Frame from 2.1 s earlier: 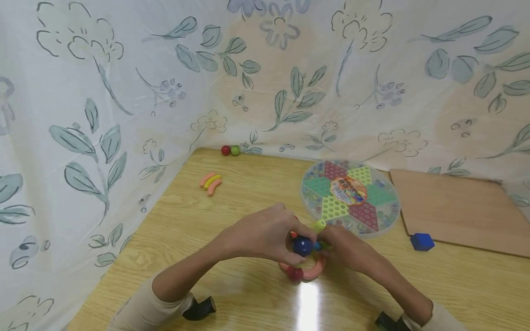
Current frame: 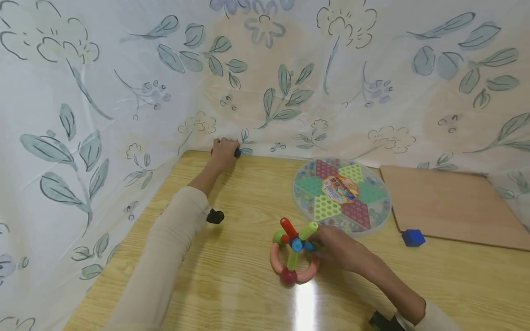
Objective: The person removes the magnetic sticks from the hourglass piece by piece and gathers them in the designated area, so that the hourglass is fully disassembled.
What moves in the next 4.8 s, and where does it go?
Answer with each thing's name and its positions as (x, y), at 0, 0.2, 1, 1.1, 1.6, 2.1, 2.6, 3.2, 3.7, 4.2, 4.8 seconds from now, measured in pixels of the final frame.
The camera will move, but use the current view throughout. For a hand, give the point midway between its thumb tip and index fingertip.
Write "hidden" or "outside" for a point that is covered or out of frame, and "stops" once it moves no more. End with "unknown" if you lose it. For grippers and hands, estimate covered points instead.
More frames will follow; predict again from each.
red magnetic stick: (288, 227) (288, 227) (286, 229) (286, 230) (290, 224) (290, 224) (289, 225) (289, 225) (267, 188) (240, 185) (239, 191)
light blue magnetic stick: (297, 245) (297, 245) (292, 245) (292, 247) (291, 242) (290, 240) (288, 240) (289, 242) (291, 245) stops
left hand: (238, 151) (238, 150) (282, 241) (285, 243) (288, 234) (295, 232) (294, 231) (295, 233) (272, 197) (242, 189) (244, 194)
right hand: (307, 253) (307, 253) (308, 256) (308, 260) (317, 266) stops

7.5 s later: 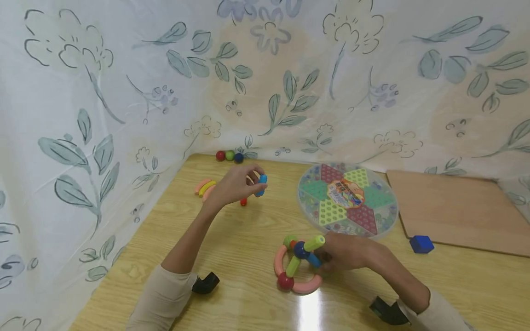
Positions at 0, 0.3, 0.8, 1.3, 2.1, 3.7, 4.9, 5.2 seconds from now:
light blue magnetic stick: (261, 186) (258, 192) (252, 196) (251, 199) (252, 199) (253, 209) stops
lime green magnetic stick: (315, 243) (315, 243) (315, 243) (315, 243) (315, 243) (314, 246) (278, 193) (265, 189)
left hand: (267, 184) (263, 190) (255, 196) (254, 192) (256, 192) (317, 258) (287, 195) (272, 193)

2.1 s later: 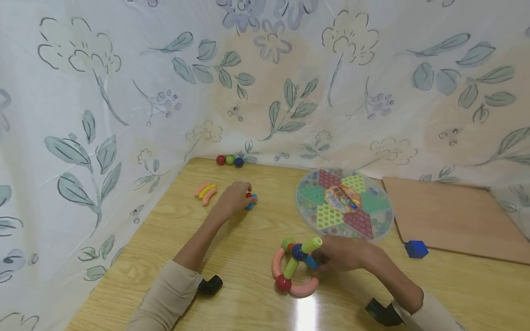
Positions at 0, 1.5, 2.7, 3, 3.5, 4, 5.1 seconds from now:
lime green magnetic stick: (312, 245) (312, 248) (278, 196) (265, 192) (263, 204) (270, 192) (265, 201)
left hand: (255, 195) (314, 258) (286, 198) (272, 196) (261, 200) (271, 199) (270, 203)

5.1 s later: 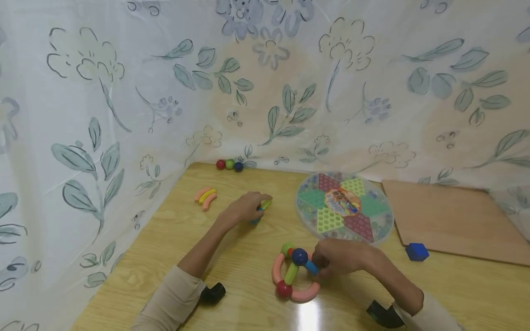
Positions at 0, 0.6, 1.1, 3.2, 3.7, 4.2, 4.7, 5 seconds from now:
left hand: (269, 207) (264, 201) (260, 199) unknown

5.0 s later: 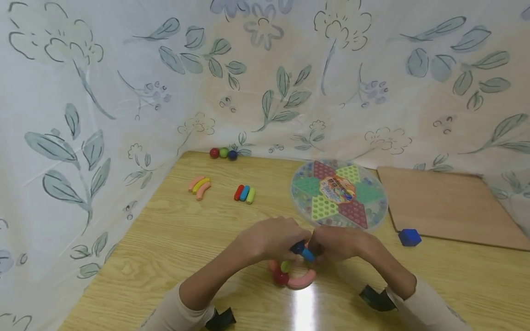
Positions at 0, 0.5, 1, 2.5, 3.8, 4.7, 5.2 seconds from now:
dark blue magnetic ball: (298, 246) (299, 247) (301, 247) (250, 147) hidden (242, 156) (242, 156)
left hand: (301, 258) (297, 256) (298, 255) (255, 150) (259, 154) (296, 250) (292, 246)

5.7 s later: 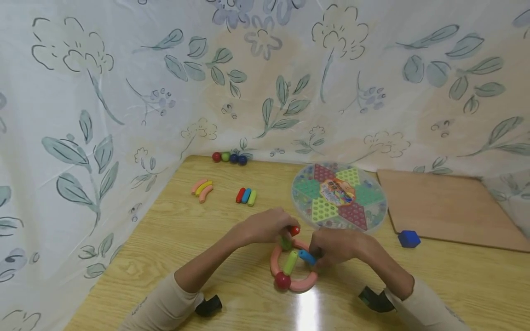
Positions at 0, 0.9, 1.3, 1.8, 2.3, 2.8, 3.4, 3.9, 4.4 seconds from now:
red magnetic stick: (294, 230) (264, 190) (262, 196) (260, 196) (258, 196) (258, 196) (258, 196) hidden hidden
lime green magnetic stick: (291, 262) (291, 262) (291, 262) (291, 262) (292, 254) (292, 254) (278, 206) (268, 194) (266, 198)
left hand: (292, 237) (267, 196) (262, 199) (287, 217) (285, 267) (287, 264) (283, 210) (270, 200) (272, 203)

